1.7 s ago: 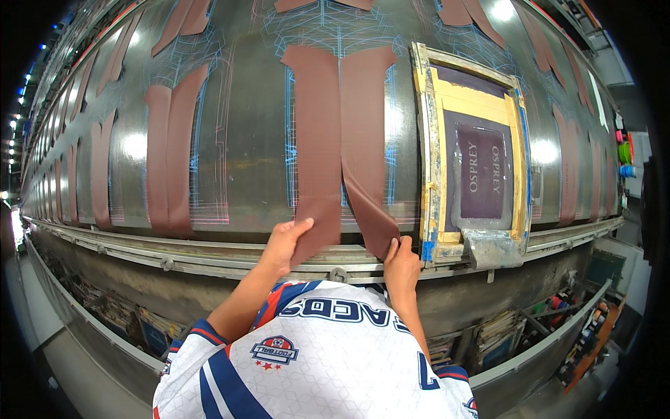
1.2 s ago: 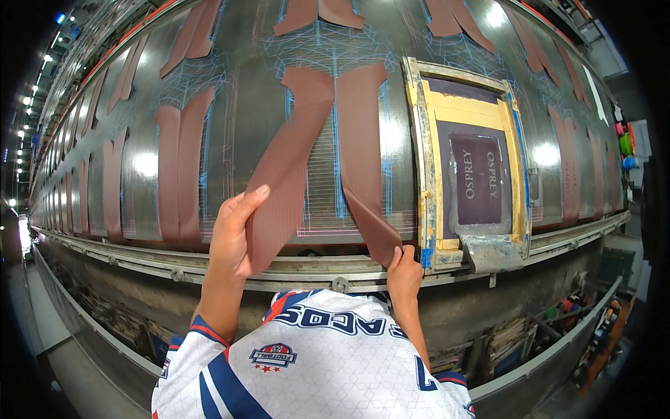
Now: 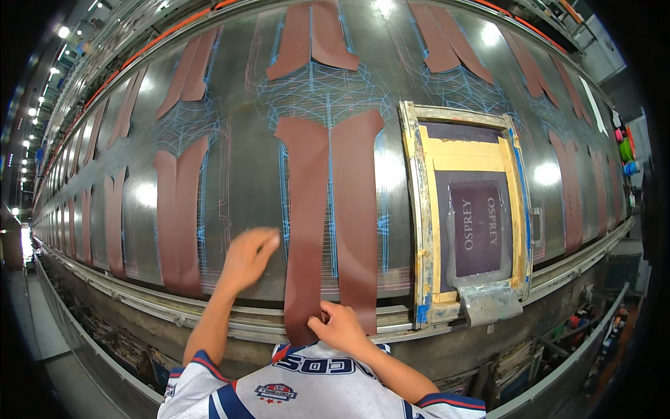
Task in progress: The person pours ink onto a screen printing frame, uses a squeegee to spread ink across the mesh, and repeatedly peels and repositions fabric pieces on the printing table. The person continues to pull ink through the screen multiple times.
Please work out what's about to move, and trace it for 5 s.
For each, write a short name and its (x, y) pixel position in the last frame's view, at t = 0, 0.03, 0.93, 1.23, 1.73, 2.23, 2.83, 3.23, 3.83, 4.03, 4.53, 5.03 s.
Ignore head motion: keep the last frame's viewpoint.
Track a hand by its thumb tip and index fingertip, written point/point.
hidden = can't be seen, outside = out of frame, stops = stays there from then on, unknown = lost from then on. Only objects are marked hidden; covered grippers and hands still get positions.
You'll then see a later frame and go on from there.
left hand: (283, 238)/(284, 227) (285, 211)/(285, 197) (323, 157)/(326, 137) (304, 212)/(297, 197) (311, 300)/(311, 298) (313, 305)/(307, 307) (314, 304)/(305, 309) (309, 283)/(298, 271) (333, 167)/(324, 143) (337, 160)/(324, 134) (329, 309)/(330, 272) (338, 287)/(331, 279)
right hand: (310, 320)/(316, 317) (310, 321)/(317, 318) (299, 326)/(307, 320) (321, 315)/(311, 313) (331, 306)/(335, 311) (336, 301)/(340, 307) (335, 301)/(340, 307) (336, 300)/(343, 306) (334, 305)/(342, 308) (356, 310)/(363, 308) (366, 300)/(364, 300) (380, 287)/(370, 288)

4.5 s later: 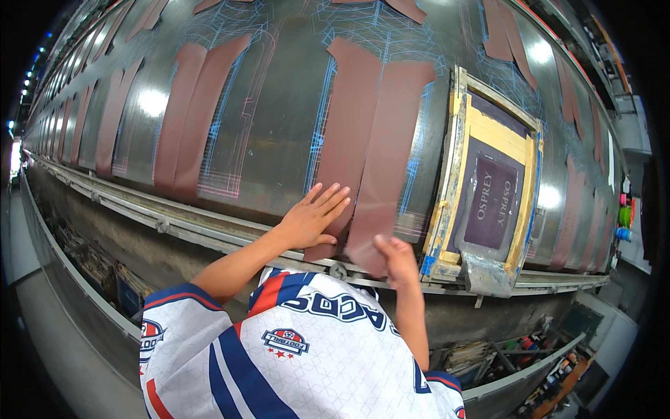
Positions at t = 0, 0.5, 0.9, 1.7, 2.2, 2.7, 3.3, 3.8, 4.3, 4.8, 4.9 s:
maroon fabric strip: (388, 159) (392, 154) (398, 140) (442, 100) (391, 151) (383, 152) (385, 157) (389, 154) stops
left hand: (334, 239)/(346, 200) (355, 216)/(345, 207) (415, 172)/(422, 187) (507, 135)/(493, 169) (365, 233)/(370, 232) (369, 217)/(377, 217) (364, 242)/(362, 240) (370, 237)/(356, 242) (366, 235)/(365, 223) (360, 239)/(359, 234) (359, 238)/(359, 234)
right hand: (376, 238)/(372, 239) (400, 226)/(386, 225) (439, 199)/(428, 197) (531, 177)/(515, 166) (409, 143)/(408, 155) (407, 95)/(410, 102) (395, 156)/(398, 160) (390, 211)/(391, 217) (382, 225)/(384, 228) (378, 230)/(390, 248) (377, 230)/(390, 249)

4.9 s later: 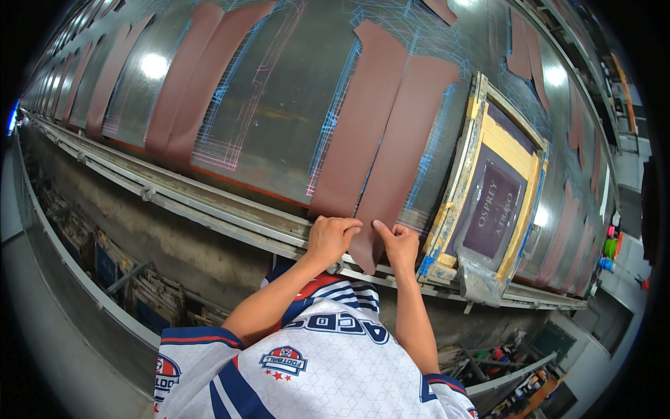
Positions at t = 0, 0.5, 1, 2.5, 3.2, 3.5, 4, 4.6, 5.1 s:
maroon fabric strip: (404, 147) (402, 146) (401, 146) (405, 136) (407, 132) (407, 132) (410, 131) (408, 134) (395, 133)
left hand: (359, 229)/(359, 224) (358, 230)/(357, 224) (356, 229)/(355, 224) (350, 215)/(361, 186) (393, 198)/(405, 166) (392, 128)/(390, 102) (398, 142)/(394, 113) (388, 132)/(390, 112) (417, 146)/(423, 119)
right hand: (377, 223)/(388, 243) (375, 222)/(392, 245) (373, 222)/(388, 244) (363, 194)/(376, 167) (362, 230)/(373, 199) (363, 240)/(375, 207) (359, 241)/(374, 212) (359, 240)/(374, 211) (354, 237)/(370, 208)

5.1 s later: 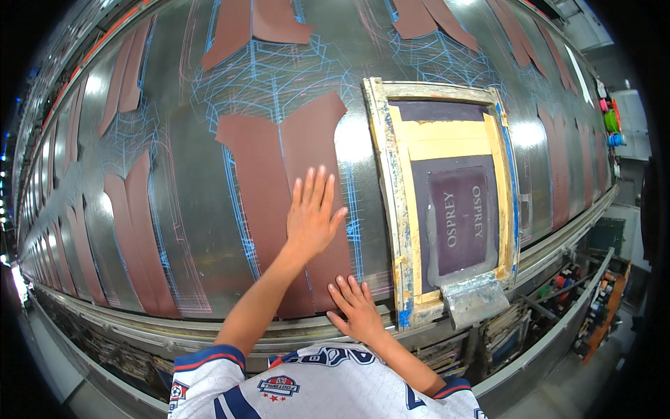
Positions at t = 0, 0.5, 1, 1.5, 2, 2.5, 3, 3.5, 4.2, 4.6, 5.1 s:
screen printing frame with yellow tape: (448, 199) (448, 199) (448, 199) (448, 199) (448, 199) (449, 198) (343, 199) (320, 223) (324, 215) stops
gray squeegee: (475, 301) (475, 301) (475, 301) (475, 301) (475, 301) (475, 301) (475, 301) (343, 314) (331, 232) (315, 163) (320, 156)
left hand: (342, 211)/(332, 179) (336, 137)/(341, 111) (354, 242)/(338, 200) (360, 299)/(356, 265) (366, 283)/(363, 264) (387, 275)/(387, 265) (272, 282)/(271, 274) (316, 331)/(323, 316) (308, 250)/(308, 237) (299, 186)/(293, 168) (299, 179)/(292, 156)
right hand: (331, 316)/(331, 287) (327, 313)/(320, 293) (332, 314)/(331, 296) (351, 338)/(354, 336) (538, 202)/(543, 194) (520, 171)/(518, 174) (446, 176)/(445, 177) (418, 191)/(418, 188) (412, 194)/(419, 186) (333, 179)/(339, 151) (361, 180)/(370, 171)

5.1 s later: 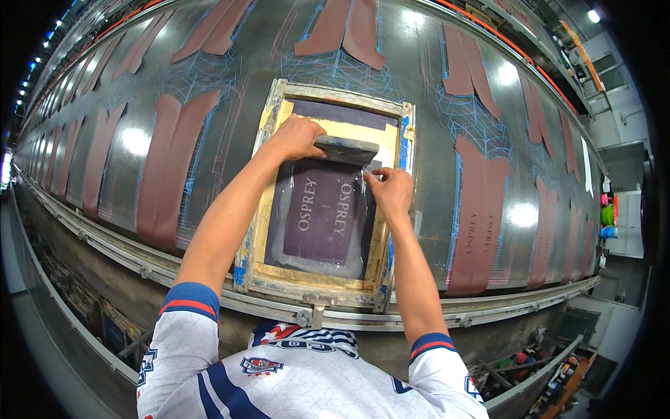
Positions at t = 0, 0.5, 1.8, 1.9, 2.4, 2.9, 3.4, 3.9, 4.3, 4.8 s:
gray squeegee: (341, 149) (344, 152) (333, 174) (331, 185) (332, 202) (334, 193) (328, 271) (327, 200) (328, 252) (324, 269)
left hand: (320, 157)/(321, 138) (322, 159)/(323, 140) (314, 180)/(316, 171) (310, 190)/(314, 182) (308, 211)/(312, 199) (312, 202)/(315, 192) (297, 284)/(307, 273) (299, 210)/(308, 200) (295, 258)/(306, 250) (305, 284)/(300, 270)
right hand: (368, 175)/(377, 173) (400, 194)/(403, 195) (347, 184)/(352, 175) (347, 194)/(350, 185) (350, 213)/(352, 204) (348, 205)/(352, 196) (412, 203)/(419, 202) (413, 201)/(415, 206) (423, 202)/(424, 205) (408, 197)/(409, 199)

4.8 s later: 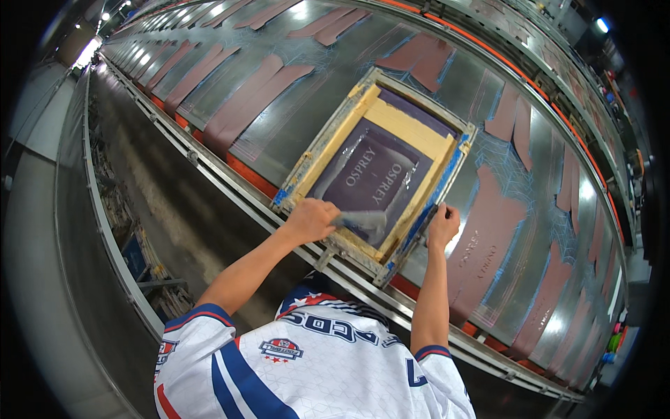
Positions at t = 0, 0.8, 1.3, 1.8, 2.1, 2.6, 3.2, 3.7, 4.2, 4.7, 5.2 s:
screen printing frame with yellow tape: (377, 173) (381, 172) (381, 172) (381, 172) (381, 172) (381, 172) (379, 173) (383, 172) (353, 163) (352, 172) (352, 172)
gray squeegee: (354, 223) (378, 182) (376, 184) (403, 149) (390, 167) (358, 218) (395, 156) (349, 232) (322, 209) (351, 171) (346, 180)
left hand: (333, 227)/(335, 214) (358, 178)/(362, 168) (360, 180)/(365, 173) (384, 148)/(385, 141) (375, 167)/(376, 161) (329, 217)/(344, 207) (374, 152)/(380, 149) (326, 228)/(337, 221) (307, 208)/(313, 201) (336, 168)/(339, 161) (330, 174)/(336, 170)
right hand: (443, 204)/(442, 209) (427, 183)/(435, 180) (394, 199)/(394, 188) (413, 166)/(416, 161) (403, 184)/(405, 176) (438, 202)/(449, 203) (446, 209)/(447, 217) (445, 212)/(445, 218) (408, 197)/(406, 203) (398, 181)/(406, 183) (360, 197)/(362, 185)

